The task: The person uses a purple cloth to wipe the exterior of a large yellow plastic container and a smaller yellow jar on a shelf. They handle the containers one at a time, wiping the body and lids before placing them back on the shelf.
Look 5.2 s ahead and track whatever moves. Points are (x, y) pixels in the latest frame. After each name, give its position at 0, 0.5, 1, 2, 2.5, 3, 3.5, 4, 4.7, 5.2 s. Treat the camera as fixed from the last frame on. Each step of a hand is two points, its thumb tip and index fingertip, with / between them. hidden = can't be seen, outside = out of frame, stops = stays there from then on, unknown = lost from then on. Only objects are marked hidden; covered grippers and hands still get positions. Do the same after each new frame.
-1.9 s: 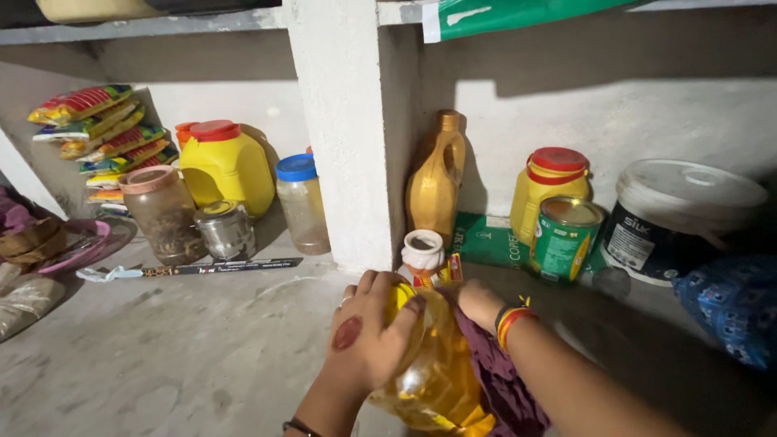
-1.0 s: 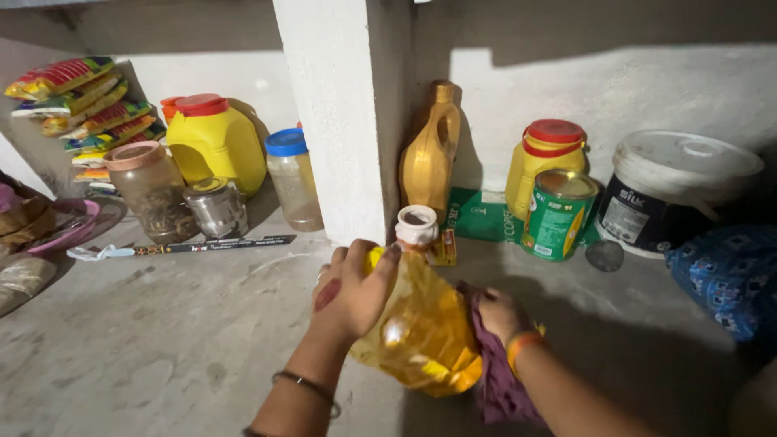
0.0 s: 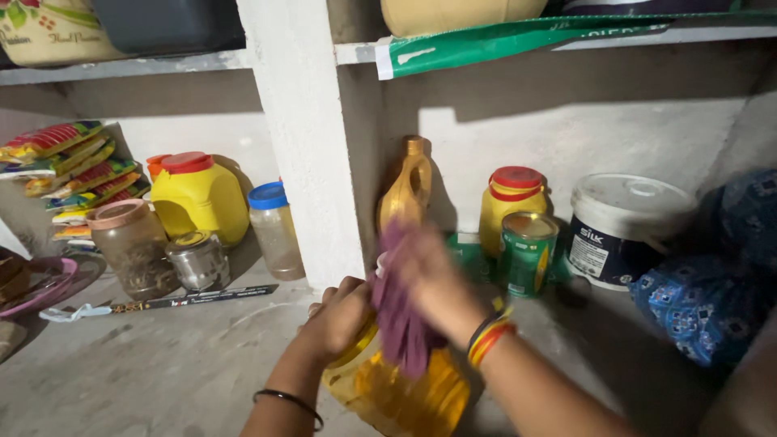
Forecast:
clear plastic jar of yellow powder with yellow lid: (396, 376) (389, 376) (395, 386) (367, 372) (382, 396) (367, 387) (385, 390) (375, 372) (403, 386) (404, 386)
purple cloth: (404, 303) (415, 319) (414, 320) (408, 357) (385, 311) (372, 348) (452, 374) (435, 364) (403, 315) (400, 309)
left hand: (379, 309)/(378, 290) (363, 292)/(367, 293) (378, 292)/(368, 287) (357, 290)/(340, 295) (373, 342)/(357, 304) (345, 291)/(342, 298) (373, 317)/(361, 301) (371, 308)/(339, 299) (377, 311)/(367, 298) (382, 301)/(358, 298)
right hand: (395, 253)/(393, 218) (399, 287)/(394, 279) (393, 282)/(387, 282) (400, 320)/(419, 288) (379, 297)/(368, 270) (369, 304)/(370, 281) (417, 353)/(402, 348) (425, 324)/(429, 302) (381, 273)/(379, 265) (399, 273)/(400, 258)

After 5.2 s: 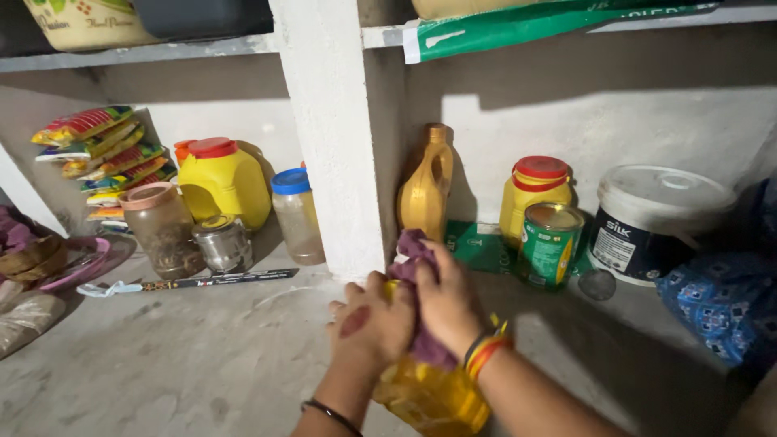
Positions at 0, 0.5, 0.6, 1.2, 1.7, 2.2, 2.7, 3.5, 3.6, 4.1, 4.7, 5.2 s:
clear plastic jar of yellow powder with yellow lid: (425, 374) (404, 361) (403, 361) (412, 359) (397, 342) (427, 375) (391, 364) (393, 376) (397, 377) (395, 341) (412, 350) (431, 358)
purple cloth: (421, 297) (385, 307) (378, 319) (468, 340) (467, 341) (419, 304) (397, 300) (436, 326) (445, 328) (430, 320) (401, 295) (431, 287)
left hand: (405, 289)/(379, 285) (381, 310)/(370, 262) (371, 276)/(367, 270) (374, 289)/(359, 285) (391, 308)/(359, 277) (396, 294)/(368, 252) (363, 269)/(327, 264) (342, 317)/(316, 305) (351, 312)/(304, 319) (378, 262)/(359, 274) (374, 265)/(362, 268) (412, 274)/(391, 261)
right hand: (422, 262)/(423, 246) (372, 330)/(384, 280) (376, 325)/(385, 280) (474, 321)/(478, 310) (470, 305)/(488, 287) (402, 263)/(398, 256) (391, 295)/(401, 262) (426, 299)/(440, 286) (438, 302)/(447, 296) (444, 284)/(450, 262) (394, 259)/(391, 244) (412, 259)/(402, 249)

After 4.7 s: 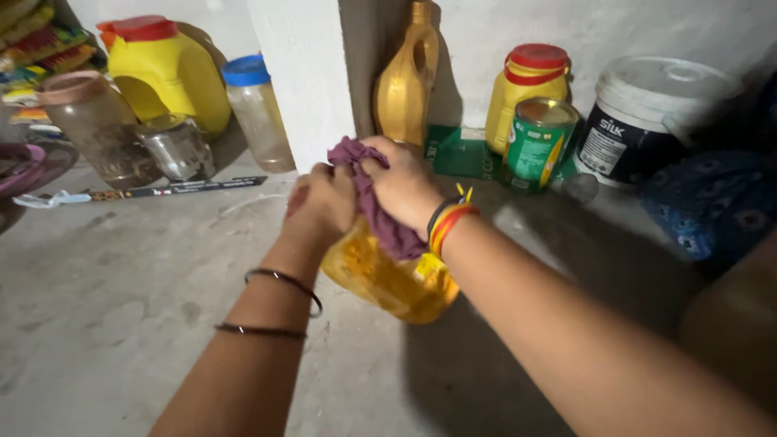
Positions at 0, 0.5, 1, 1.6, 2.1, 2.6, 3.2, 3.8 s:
clear plastic jar of yellow powder with yellow lid: (386, 257) (405, 263) (379, 266) (375, 256) (414, 268) (393, 259) (385, 265) (377, 257)
purple cloth: (374, 200) (407, 192) (436, 252) (423, 238) (410, 204) (371, 203) (448, 237) (388, 241)
left hand: (344, 167)/(332, 173) (386, 174)/(363, 162) (345, 194)/(324, 190) (363, 172)/(331, 181) (386, 201)/(364, 177) (345, 166)/(332, 193) (341, 194)/(321, 194) (356, 165)/(339, 174)
right hand: (366, 159)/(363, 143) (386, 160)/(375, 150) (425, 227)/(425, 216) (431, 199)/(447, 176) (382, 172)/(373, 171) (359, 216)/(376, 168) (452, 213)/(441, 211) (402, 214)/(417, 182)

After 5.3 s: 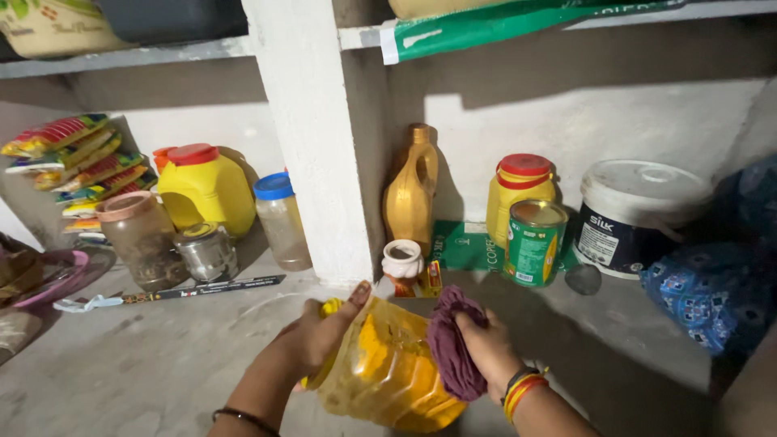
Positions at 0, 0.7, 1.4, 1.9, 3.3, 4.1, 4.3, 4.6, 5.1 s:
clear plastic jar of yellow powder with yellow lid: (386, 362) (378, 353) (369, 348) (380, 340) (403, 349) (397, 347) (403, 351) (391, 365) (394, 363)
purple cloth: (454, 345) (402, 335) (376, 315) (430, 323) (471, 267) (398, 269) (388, 264) (382, 280) (375, 294)
left hand: (365, 288)/(322, 318) (370, 287)/(365, 279) (358, 262)/(341, 271) (357, 272)/(349, 272) (378, 263)/(361, 282) (348, 262)/(373, 270) (356, 272)/(370, 284) (355, 272)/(366, 284) (345, 280)/(358, 278)
right hand: (461, 314)/(461, 313) (396, 293)/(399, 259) (376, 284)/(381, 262) (424, 295)/(426, 284) (477, 201)/(471, 183) (361, 263)/(389, 229) (370, 263)/(389, 232) (381, 317)/(388, 266) (361, 289)/(383, 247)

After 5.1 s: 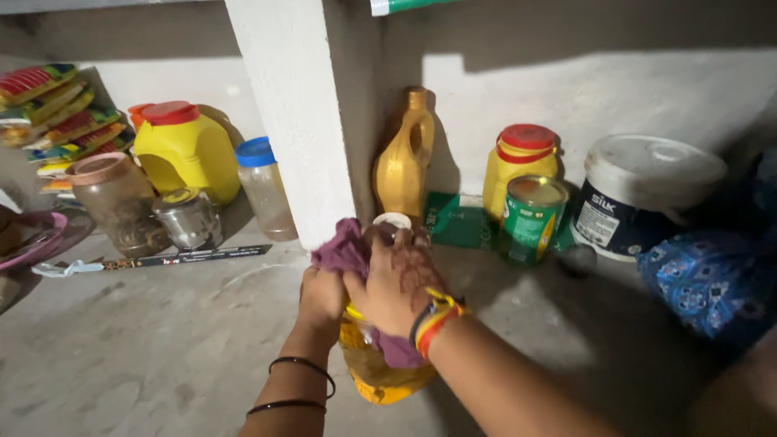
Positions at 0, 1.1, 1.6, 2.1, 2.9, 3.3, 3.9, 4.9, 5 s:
clear plastic jar of yellow powder with yellow lid: (384, 346) (389, 340) (386, 345) (393, 360) (383, 336) (393, 333) (395, 338) stops
purple cloth: (364, 279) (373, 278) (387, 296) (386, 327) (423, 297) (426, 293) (415, 290) (442, 262) (440, 263)
left hand: (336, 260)/(350, 257) (348, 255)/(355, 270) (345, 256)/(359, 269) (345, 266)/(353, 287) (364, 248)/(377, 269) (376, 251)/(374, 272) (371, 255)/(375, 276) stops
right hand: (349, 274)/(374, 229) (356, 289)/(371, 234) (393, 298)/(385, 246) (378, 367)/(375, 298) (403, 314)/(412, 287) (400, 288)/(400, 263) (392, 290)/(390, 267) (392, 271)/(386, 262) (389, 266)/(383, 262)

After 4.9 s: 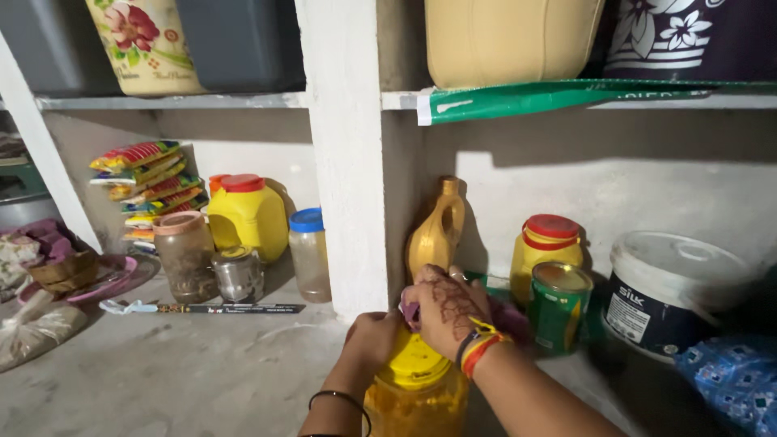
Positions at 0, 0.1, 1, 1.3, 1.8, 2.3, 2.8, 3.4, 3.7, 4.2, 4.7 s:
clear plastic jar of yellow powder with yellow lid: (415, 391) (416, 392) (412, 401) (415, 396) (410, 399) (411, 398) (409, 404) (416, 389) (417, 383) (429, 399) (434, 409)
purple cloth: (461, 316) (460, 316) (432, 356) (453, 335) (440, 353) (437, 338) (426, 362) (451, 350) (457, 357) outside (533, 363)
left hand: (396, 311)/(402, 328) (396, 311)/(399, 326) (395, 306)/(398, 327) (394, 311)/(401, 330) (391, 313)/(395, 328) (393, 312)/(400, 322) (369, 294)/(398, 323) (374, 287)/(390, 308) (373, 286)/(386, 307) (439, 297)/(402, 312) (461, 368)/(419, 296)
right hand: (418, 320)/(413, 311) (415, 314)/(411, 310) (421, 360)/(417, 354) (420, 331)/(419, 325) (434, 368)/(430, 360) (441, 372)/(429, 366) (401, 346)/(404, 314) (427, 280)/(432, 288) (450, 289)/(455, 302) (481, 393)/(480, 393) (595, 296)/(534, 288)

